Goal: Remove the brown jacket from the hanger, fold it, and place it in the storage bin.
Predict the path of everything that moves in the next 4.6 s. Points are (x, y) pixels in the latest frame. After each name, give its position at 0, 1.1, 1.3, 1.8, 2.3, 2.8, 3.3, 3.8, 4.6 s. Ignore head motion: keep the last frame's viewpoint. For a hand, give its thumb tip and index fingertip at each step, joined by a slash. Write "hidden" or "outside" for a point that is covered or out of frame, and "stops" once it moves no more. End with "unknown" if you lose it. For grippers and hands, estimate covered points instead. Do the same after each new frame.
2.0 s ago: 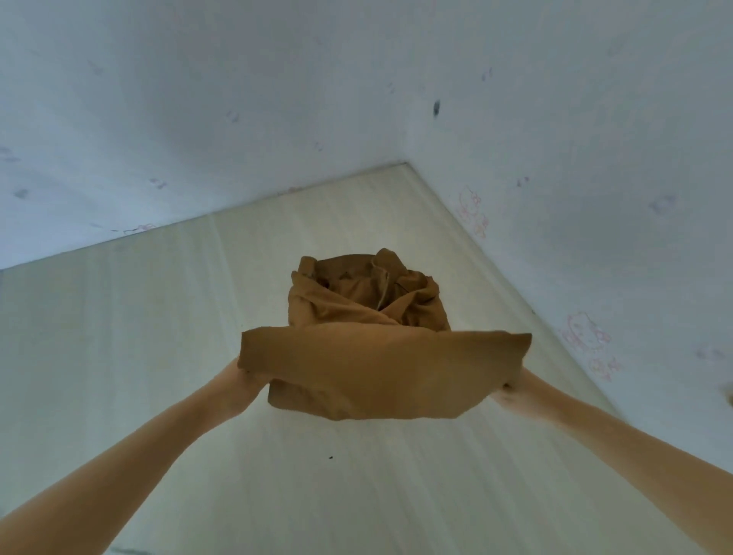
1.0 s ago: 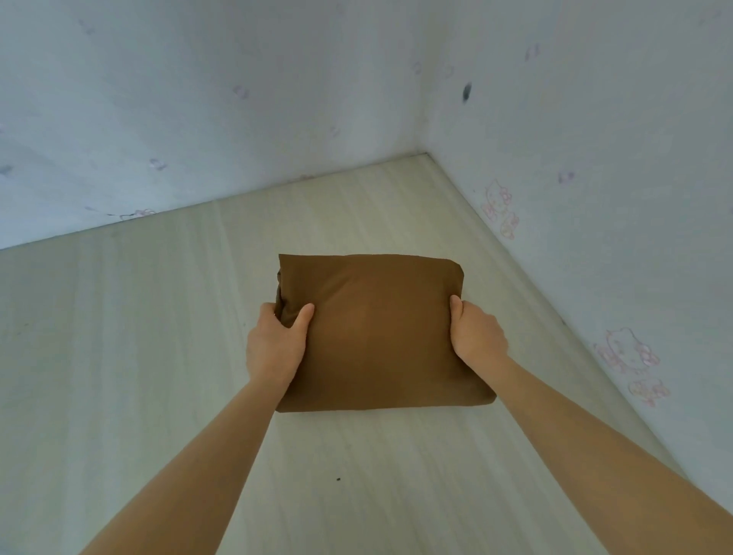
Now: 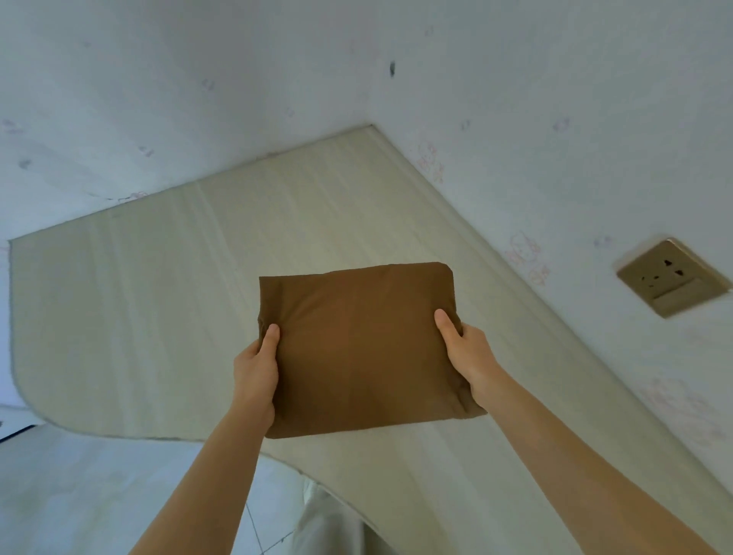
brown jacket: (364, 349) outside outside outside outside outside outside outside outside
left hand: (274, 322)/(281, 331) outside outside outside outside outside outside outside outside
right hand: (439, 307)/(433, 322) outside outside outside outside outside outside outside outside

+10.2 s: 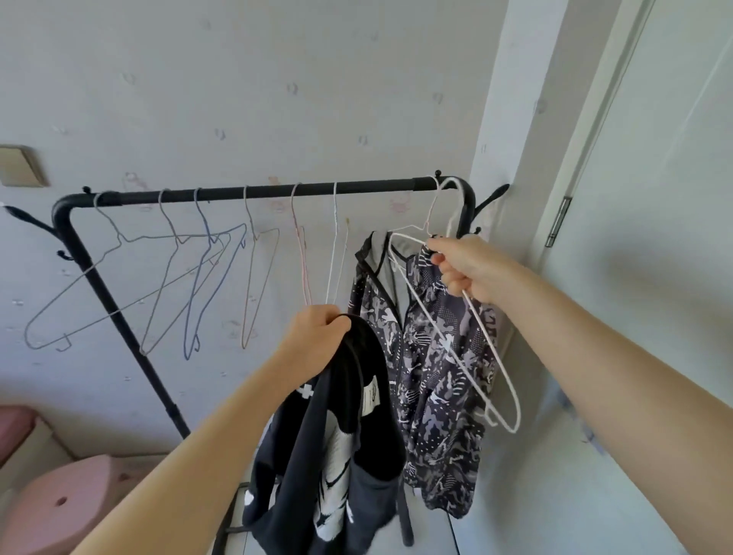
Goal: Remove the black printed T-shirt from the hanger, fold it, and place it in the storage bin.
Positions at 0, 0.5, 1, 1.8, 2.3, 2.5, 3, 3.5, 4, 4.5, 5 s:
black printed T-shirt: (326, 446) (283, 434) (270, 436) (154, 530) outside hidden hidden hidden hidden hidden hidden
white wire hanger: (452, 309) (377, 243) (369, 260) (378, 292) hidden hidden hidden hidden hidden hidden hidden
left hand: (341, 321)/(332, 332) (258, 325)/(240, 338) (248, 321)/(234, 339) outside unknown
right hand: (428, 247)/(433, 264) (387, 216)/(381, 225) (370, 235)/(379, 242) outside/(158, 459) outside unknown

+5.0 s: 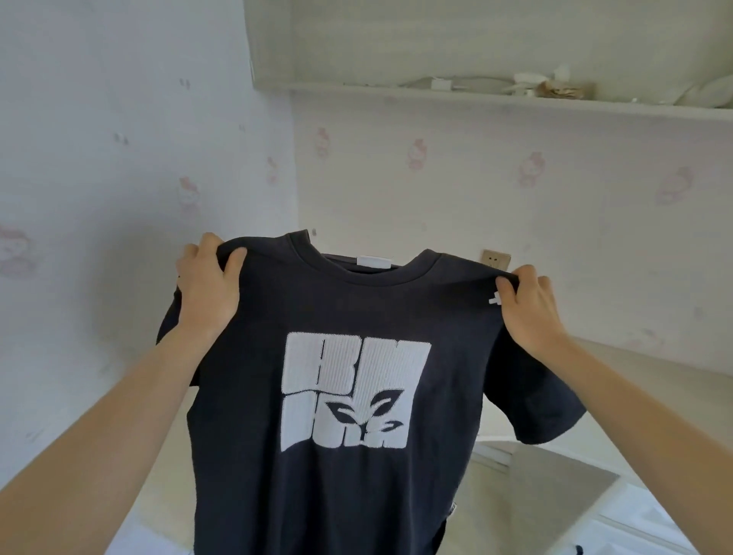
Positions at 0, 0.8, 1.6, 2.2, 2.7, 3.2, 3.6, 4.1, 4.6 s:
black printed T-shirt: (349, 412) (339, 380) (339, 343) (339, 343) (348, 345) (369, 325) (338, 350) (323, 361) (335, 350)
left hand: (237, 245)/(223, 254) (277, 314)/(267, 320) (309, 318)/(302, 312) (325, 313)/(319, 310) (420, 332)/(410, 327) (438, 340)/(411, 325) (389, 318)/(377, 320) (364, 338)/(360, 331) (375, 328)/(370, 329)
right hand: (504, 277)/(509, 281) (396, 302)/(400, 302) (381, 315)/(385, 305) (416, 307)/(415, 300) (447, 314)/(452, 311) (435, 278)/(430, 282) (354, 274)/(354, 282) (379, 296)/(375, 298) (400, 291)/(402, 289)

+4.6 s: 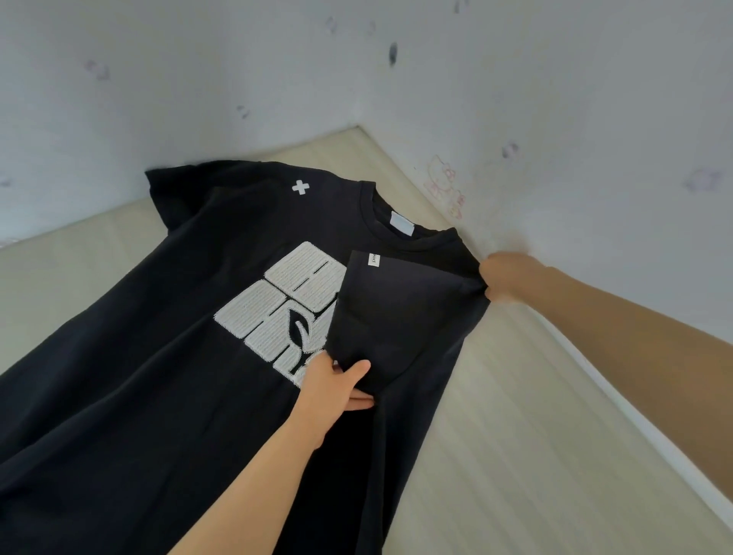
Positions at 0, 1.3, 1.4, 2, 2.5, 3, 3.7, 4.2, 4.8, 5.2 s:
black printed T-shirt: (246, 372) (222, 421) (218, 416) (216, 412) (207, 415) (219, 408) (223, 391) (224, 364) (216, 355) (237, 389)
left hand: (367, 363)/(362, 351) outside outside outside (283, 475)/(278, 441) (326, 404)/(306, 386) (238, 322)/(234, 310) (175, 241)/(155, 228) (170, 254)/(149, 248) (215, 337)/(213, 330)
right hand: (497, 286)/(503, 290) (319, 450)/(321, 433) (306, 456)/(311, 434) (281, 460)/(295, 448) (397, 324)/(408, 309) (424, 302)/(422, 303) (402, 267)/(407, 267) (314, 177)/(326, 172) (313, 174)/(312, 179) (362, 240)/(365, 246)

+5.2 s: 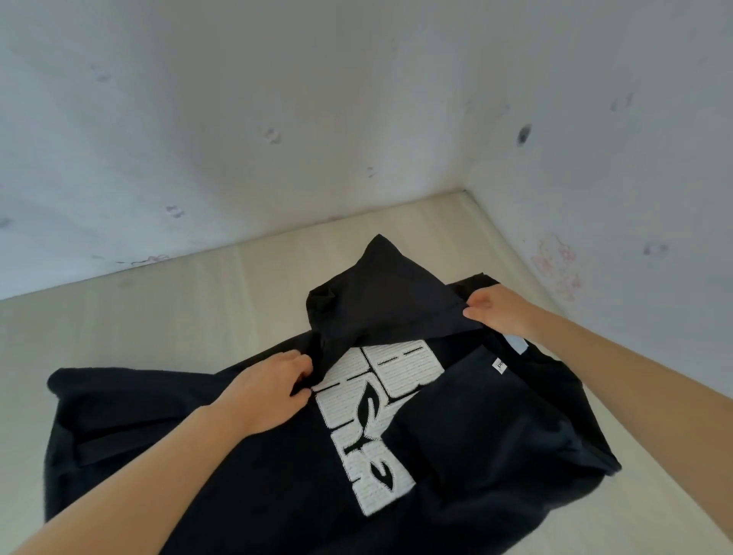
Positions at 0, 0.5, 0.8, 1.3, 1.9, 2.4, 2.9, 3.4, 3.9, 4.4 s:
black printed T-shirt: (326, 441) (325, 439) (324, 453) (324, 466) (332, 479) (341, 503) (339, 523) (336, 502) (324, 541) (331, 547)
left hand: (317, 384)/(314, 375) (232, 386)/(235, 371) (227, 440)/(231, 430) (159, 455)/(172, 447) (331, 430)/(308, 420) (382, 456)/(402, 457) (253, 510)/(268, 451) outside/(63, 540) outside outside
right hand: (467, 310)/(466, 316) (431, 287)/(433, 291) (477, 332)/(479, 331) (460, 314)/(449, 313) (466, 336)/(484, 354) (516, 393)/(503, 394) (493, 407)/(477, 412) (337, 471)/(323, 418) (354, 495)/(333, 461) (379, 528)/(358, 502)

